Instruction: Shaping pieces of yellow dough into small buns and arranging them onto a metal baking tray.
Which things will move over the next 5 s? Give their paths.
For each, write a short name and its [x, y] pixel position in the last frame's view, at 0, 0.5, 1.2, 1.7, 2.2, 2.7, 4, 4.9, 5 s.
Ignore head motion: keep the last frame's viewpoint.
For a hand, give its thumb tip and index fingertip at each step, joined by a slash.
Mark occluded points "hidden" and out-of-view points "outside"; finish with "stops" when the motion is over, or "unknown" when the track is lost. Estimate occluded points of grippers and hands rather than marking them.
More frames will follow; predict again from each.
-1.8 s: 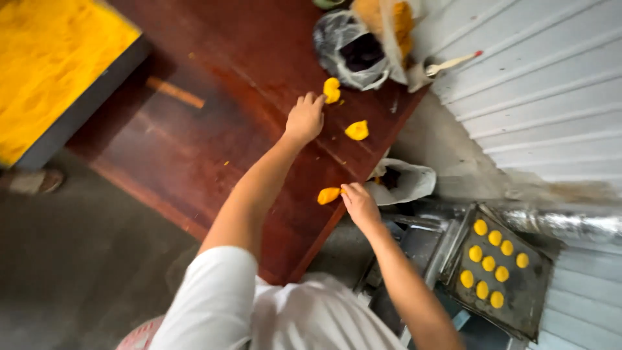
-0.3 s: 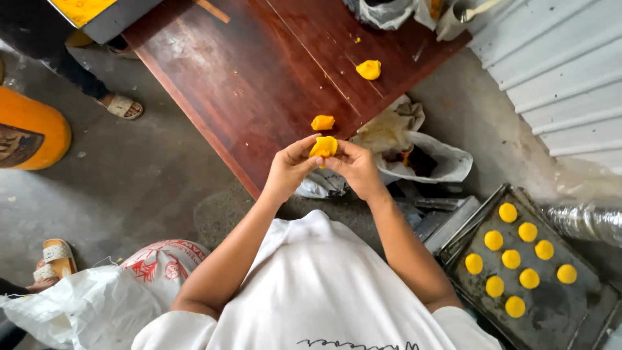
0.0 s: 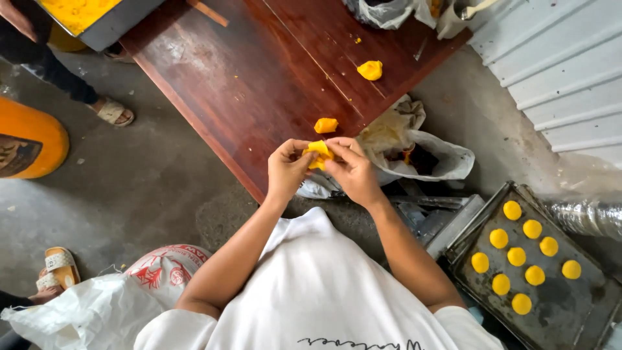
yellow dough bun: [319, 154] [267, 145] [265, 142] [265, 146] [268, 146] hidden [348, 167] [533, 285] [549, 295]
left hand: [314, 153]/[313, 148] [269, 161]/[269, 142] [267, 153]/[270, 144] [263, 153]/[264, 141] [268, 150]/[268, 138] [234, 130]/[224, 113] [252, 149]/[242, 133] [279, 189]/[284, 169] [274, 191]/[276, 167]
right hand: [326, 161]/[326, 146] [282, 158]/[281, 150] [275, 154]/[271, 144] [275, 154]/[274, 144] [275, 152]/[275, 142] [252, 117]/[262, 89] [349, 172]/[350, 162] [542, 276]/[540, 284] [531, 249]/[542, 249]

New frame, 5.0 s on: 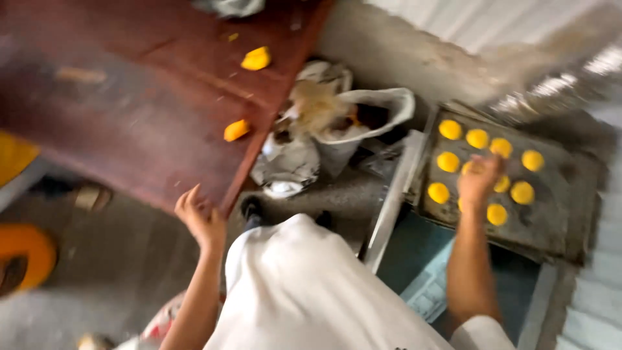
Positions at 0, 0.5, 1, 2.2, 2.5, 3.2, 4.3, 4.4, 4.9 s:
yellow dough bun: [256, 59] [256, 59] [256, 59] [208, 129] [230, 151] [198, 180] stops
left hand: [209, 208]/[197, 187] [180, 205]/[169, 193] [188, 102]/[185, 83] [197, 130]/[202, 120] [232, 151]/[228, 140] [206, 186]/[197, 175] [200, 183]/[195, 178] [194, 184]/[188, 175] [196, 182]/[193, 177]
right hand: [475, 159]/[486, 154] [233, 126]/[228, 109] [231, 131]/[231, 121] [213, 129]/[212, 122] [236, 151]/[231, 139] [212, 181]/[205, 171] [205, 178]/[199, 172] [205, 180]/[197, 169] [205, 179]/[200, 174]

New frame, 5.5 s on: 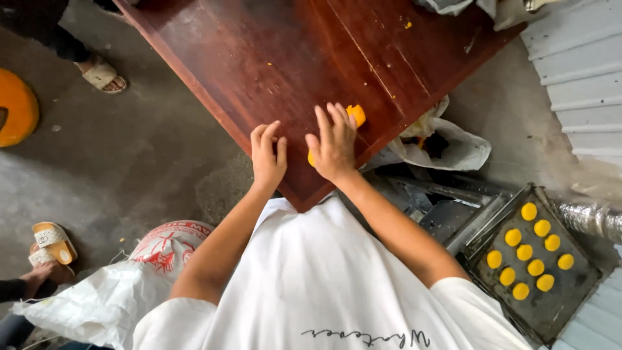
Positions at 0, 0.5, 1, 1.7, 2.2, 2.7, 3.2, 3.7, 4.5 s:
yellow dough bun: [312, 158] [312, 154] [358, 181] [616, 307] [566, 304] [571, 309] [565, 280] stops
yellow dough bun: [521, 291] [521, 291] [521, 291] [521, 291] [536, 282] [548, 275] stops
left hand: [285, 142]/[281, 128] [270, 140]/[260, 123] [291, 135]/[283, 121] [311, 152]/[301, 140] [318, 169]/[316, 154] [309, 183]/[309, 169] [280, 199]/[276, 183] [231, 210]/[215, 197] [167, 228]/[162, 226]
right hand: [308, 138]/[317, 113] [316, 136]/[321, 115] [366, 179]/[368, 167] [605, 306]/[617, 309] [547, 285]/[548, 290] [561, 308]/[559, 315] [533, 294]/[539, 302] [411, 181]/[412, 171] [219, 113]/[216, 101]

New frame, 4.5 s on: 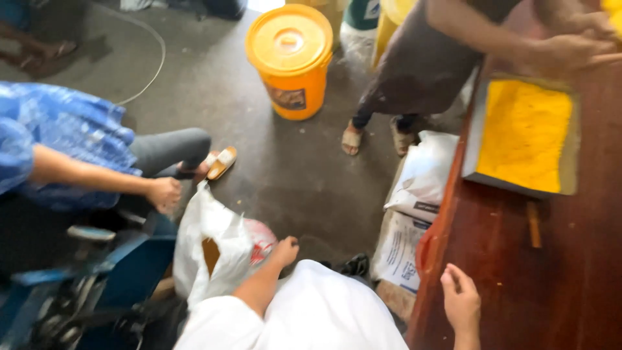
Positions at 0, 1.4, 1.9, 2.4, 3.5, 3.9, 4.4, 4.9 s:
crescent-shaped yellow dough piece: hidden hidden [603, 151] hidden [523, 253] stops
yellow dough lump: hidden outside outside outside outside outside outside [616, 155]
left hand: [297, 244]/[294, 237] outside outside outside [537, 101]/[549, 93] [518, 115]/[529, 108] [510, 118]/[519, 114] [586, 172]/[597, 173]
right hand: [445, 274]/[449, 265] [447, 331]/[452, 335] unknown

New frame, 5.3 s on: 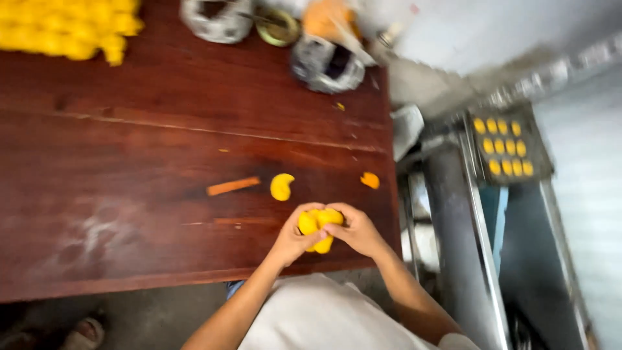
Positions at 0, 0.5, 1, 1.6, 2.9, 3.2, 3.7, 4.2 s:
yellow dough lump: [319, 227] [392, 225] [416, 213] [434, 210] [399, 215] [387, 224] [381, 231] hidden
small yellow dough piece: hidden hidden [426, 199] [382, 115] stops
small yellow dough piece: hidden hidden hidden hidden [425, 156] [385, 140] stops
left hand: [327, 232]/[323, 207] [388, 230]/[380, 214] [416, 225]/[405, 209] [444, 207]/[430, 194] [420, 213]/[409, 204] [410, 227]/[399, 220] [402, 236]/[397, 230] [398, 193]/[382, 188]
right hand: [329, 226]/[327, 208] [413, 211]/[410, 202] [442, 207]/[438, 198] [443, 157]/[434, 140] [455, 167]/[450, 156] [422, 163]/[416, 134] [423, 151]/[410, 139] [428, 105]/[420, 96]

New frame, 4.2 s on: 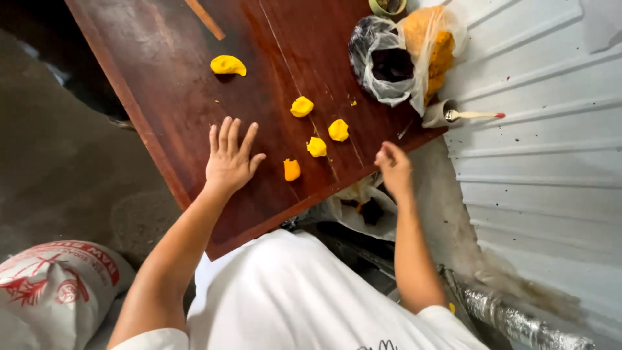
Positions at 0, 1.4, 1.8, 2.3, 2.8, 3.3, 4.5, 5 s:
yellow dough lump: hidden [239, 165] [239, 165] [239, 165] [239, 165] [234, 166] [256, 169] [246, 172]
crumbly orange filling lump: hidden hidden [461, 47] [290, 163] [272, 172] [269, 174] [278, 163] [278, 163]
left hand: [262, 153]/[253, 123] [214, 154]/[201, 145] [199, 157]/[188, 150] [189, 182]/[181, 171] [188, 188]/[179, 177] [217, 178]/[213, 165] [243, 168]/[248, 161] [240, 176]/[238, 166]
right hand: [380, 151]/[383, 141] [431, 71]/[439, 67] [459, 44]/[461, 40] [296, 167]/[293, 150] [279, 171]/[280, 153] [277, 172]/[276, 163] [268, 175]/[263, 166] [296, 156]/[293, 145]

